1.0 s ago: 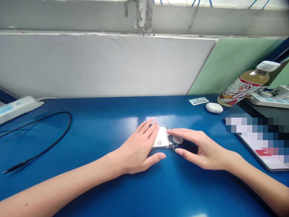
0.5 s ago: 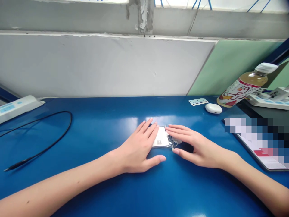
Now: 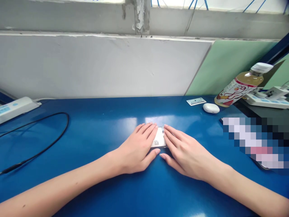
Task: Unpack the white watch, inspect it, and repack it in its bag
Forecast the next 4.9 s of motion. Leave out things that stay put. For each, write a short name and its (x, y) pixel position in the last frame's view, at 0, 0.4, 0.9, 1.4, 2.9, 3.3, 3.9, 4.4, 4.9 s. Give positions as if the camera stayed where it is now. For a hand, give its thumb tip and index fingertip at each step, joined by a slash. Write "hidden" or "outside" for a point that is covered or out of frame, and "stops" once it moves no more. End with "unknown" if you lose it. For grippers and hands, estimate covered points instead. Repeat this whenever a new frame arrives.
clear plastic bag with white card and round tag: (158, 137) (159, 137) (159, 137) (159, 137) (163, 147) (168, 137) (165, 145) (172, 143) (173, 145)
white wristwatch: hidden hidden hidden hidden hidden (172, 132) (167, 139) (172, 136) (171, 137)
left hand: (158, 150)/(160, 130) (158, 146)/(160, 130) (158, 148)/(160, 130) (158, 148)/(161, 131) (158, 156)/(165, 128) (156, 149)/(161, 125) (155, 143)/(162, 138) (149, 136)/(155, 135) (149, 139)/(155, 135)
right hand: (162, 154)/(161, 134) (168, 152)/(159, 135) (167, 144)/(162, 136) (169, 142)/(161, 140) (179, 136)/(169, 135) (186, 125)/(183, 125) (174, 129)/(168, 128) (176, 126)/(173, 127) (177, 143)/(169, 127)

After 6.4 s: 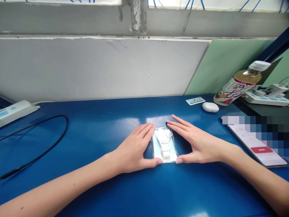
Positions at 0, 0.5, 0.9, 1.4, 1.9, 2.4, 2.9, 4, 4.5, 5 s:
clear plastic bag with white card and round tag: (164, 145) (164, 145) (163, 144) (161, 139) (161, 139) (161, 140) (161, 139) (164, 145) stops
left hand: (160, 162)/(157, 128) (160, 162)/(157, 128) (158, 158)/(156, 125) (158, 151)/(154, 127) (159, 151)/(152, 127) (158, 151)/(153, 127) (160, 154)/(154, 128) (157, 155)/(159, 132) (158, 155)/(157, 135) (157, 153)/(157, 135)
right hand: (178, 163)/(168, 126) (178, 164)/(167, 124) (176, 162)/(166, 125) (176, 141)/(169, 132) (177, 147)/(169, 127) (177, 147)/(168, 127) (178, 147)/(168, 127) (178, 145)/(172, 132) (178, 149)/(167, 136) (174, 151)/(164, 136)

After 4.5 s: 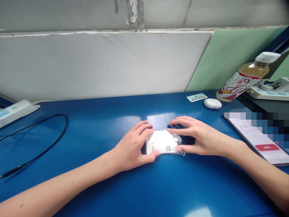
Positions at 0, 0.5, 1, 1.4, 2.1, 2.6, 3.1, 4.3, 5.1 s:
clear plastic bag with white card and round tag: (163, 142) (163, 141) (163, 141) (163, 141) (163, 140) (163, 140) (162, 140) (158, 137) (160, 136)
left hand: (158, 153)/(157, 133) (157, 151)/(156, 132) (156, 153)/(159, 134) (158, 152)/(153, 130) (158, 154)/(157, 130) (157, 152)/(157, 130) (157, 151)/(158, 131) (150, 144)/(151, 128) (155, 146)/(154, 129)
right hand: (178, 147)/(167, 134) (174, 149)/(163, 134) (174, 150)/(165, 130) (176, 153)/(169, 131) (178, 141)/(163, 132) (179, 138)/(162, 129) (179, 138)/(162, 129) (176, 134)/(170, 132) (174, 139)/(169, 132)

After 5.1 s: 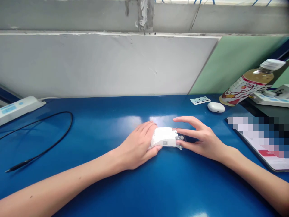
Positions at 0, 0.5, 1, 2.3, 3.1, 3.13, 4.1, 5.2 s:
white wristwatch: hidden hidden (178, 131) (188, 113) (183, 122) (184, 122) (166, 106) (165, 109)
left hand: (159, 147)/(159, 130) (160, 148)/(160, 130) (158, 142)/(158, 127) (159, 143)/(157, 124) (152, 128)/(149, 107) (153, 128)/(151, 108) (175, 134)/(184, 150) (169, 133)/(179, 144)
right hand: (179, 140)/(174, 133) (178, 141)/(172, 136) (186, 137)/(181, 129) (196, 116)/(187, 108) (190, 127)/(186, 118) (190, 128)/(186, 118) (161, 90)/(144, 105) (159, 96)/(151, 100)

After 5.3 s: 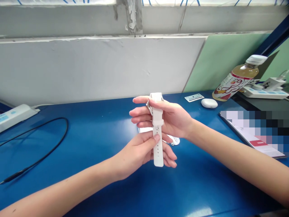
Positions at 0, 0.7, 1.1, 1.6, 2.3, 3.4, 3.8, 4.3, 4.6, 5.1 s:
clear plastic bag with white card and round tag: (154, 134) (154, 134) (154, 134) (154, 134) (154, 134) (154, 134) (157, 139) (155, 134) stops
white wristwatch: (156, 110) (156, 100) (152, 116) (153, 115) (154, 116) (164, 129) (166, 129) (178, 124) (177, 123) (177, 126)
left hand: (164, 134)/(173, 144) (162, 128)/(164, 122) (161, 126)/(168, 140) (163, 130)/(168, 139) (165, 130)/(169, 141) (156, 133)/(161, 129) (160, 143)/(159, 122) (155, 141)/(155, 127) (154, 141)/(157, 126) (152, 142)/(168, 131)
right hand: (148, 100)/(137, 102) (156, 84)/(153, 91) (142, 101)/(138, 108) (144, 104)/(137, 99) (150, 92)/(137, 96) (171, 132)/(167, 126) (174, 131)/(171, 126) (186, 119)/(182, 122) (184, 115)/(179, 121) (173, 127)/(171, 122)

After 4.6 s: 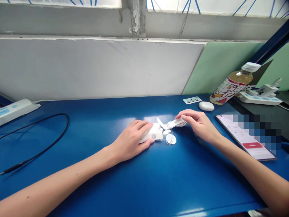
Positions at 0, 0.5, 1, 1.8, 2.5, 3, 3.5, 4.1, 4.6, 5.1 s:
white wristwatch: (175, 124) (175, 126) (171, 127) (164, 129) (161, 131) hidden hidden hidden hidden hidden
left hand: (152, 140)/(155, 126) (150, 141)/(165, 131) (150, 138)/(160, 123) (150, 140)/(159, 127) (150, 141)/(159, 128) (151, 141)/(160, 128) (151, 140)/(158, 126) (151, 141)/(156, 126) stops
right hand: (182, 116)/(177, 122) (171, 126)/(168, 122) (173, 125)/(170, 124) (173, 133)/(165, 129) (170, 136)/(165, 132) (168, 134)/(165, 130) (170, 140)/(163, 128) (169, 141)/(161, 128) (168, 141)/(161, 129) (173, 130)/(170, 128)

